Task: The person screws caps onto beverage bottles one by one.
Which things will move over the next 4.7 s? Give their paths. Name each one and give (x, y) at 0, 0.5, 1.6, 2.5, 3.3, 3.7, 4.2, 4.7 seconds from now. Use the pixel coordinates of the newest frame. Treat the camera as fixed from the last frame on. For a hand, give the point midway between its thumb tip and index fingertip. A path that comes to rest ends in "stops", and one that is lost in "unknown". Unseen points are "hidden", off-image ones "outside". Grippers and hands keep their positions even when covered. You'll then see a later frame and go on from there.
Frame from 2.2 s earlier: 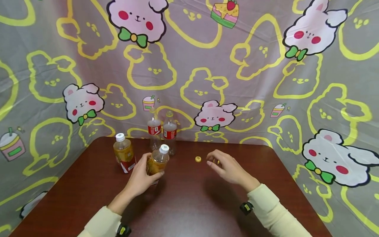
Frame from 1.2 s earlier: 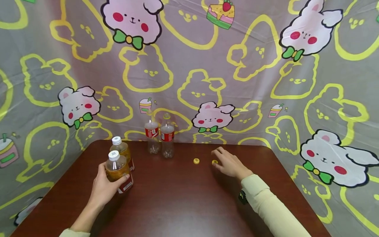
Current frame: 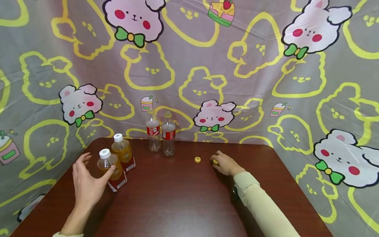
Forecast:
empty clear bottle with red label: (153, 133) (153, 133) (153, 133) (151, 132) (156, 143) (165, 157) (169, 166) (170, 171)
yellow bottle cap: (215, 161) (215, 163) (215, 160) (212, 160) (209, 158) (207, 157) (203, 157) (198, 163)
left hand: (101, 160) (129, 153) (150, 125) (150, 124) (157, 138) (170, 155) (175, 165) (177, 170)
right hand: (212, 164) (214, 166) (212, 162) (210, 162) (207, 160) (206, 159) (202, 160) (198, 166)

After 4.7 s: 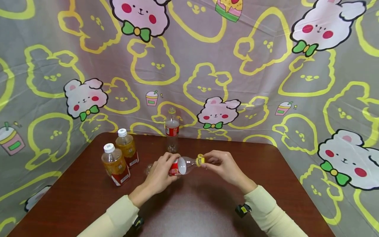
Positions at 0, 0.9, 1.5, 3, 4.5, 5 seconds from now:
right hand: (201, 163) (201, 168) (205, 167) (201, 166) (202, 171) (204, 172)

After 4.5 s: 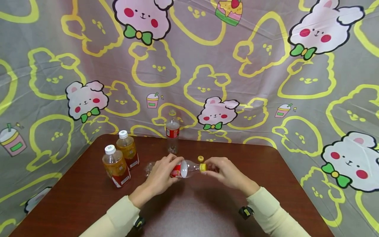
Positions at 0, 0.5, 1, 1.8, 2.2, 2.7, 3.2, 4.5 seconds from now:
empty clear bottle with red label: (175, 169) (176, 169) (174, 165) (157, 138) (156, 133) (154, 136) stops
yellow bottle cap: (203, 168) (205, 168) (200, 157) (156, 115) (153, 111) stops
yellow bottle cap: (201, 159) (201, 159) (201, 159) (201, 159) (201, 159) (202, 162) (205, 166) (214, 156)
left hand: (183, 170) (185, 169) (181, 165) (157, 132) (155, 126) (154, 129) (153, 125) (178, 121)
right hand: (203, 172) (205, 173) (203, 164) (203, 153) (200, 157) (200, 164) (204, 167) (212, 158)

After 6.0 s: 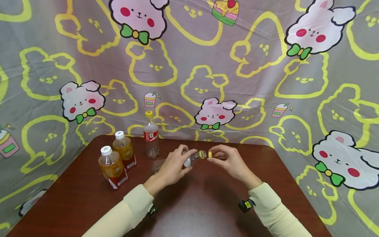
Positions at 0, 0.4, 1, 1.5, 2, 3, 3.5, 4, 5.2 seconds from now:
empty clear bottle with red label: (179, 164) (177, 167) (176, 169) (175, 168) (177, 169) (173, 165) (175, 167) (174, 167) (156, 152)
yellow bottle cap: (210, 154) (205, 159) (205, 164) (204, 162) (206, 163) (202, 161) (203, 163) (203, 162) (154, 129)
left hand: (195, 160) (195, 165) (196, 168) (194, 167) (196, 168) (193, 166) (194, 167) (193, 167) (158, 139)
right hand: (209, 157) (206, 161) (208, 165) (202, 164) (209, 164) (204, 163) (202, 166) (201, 167) (214, 163)

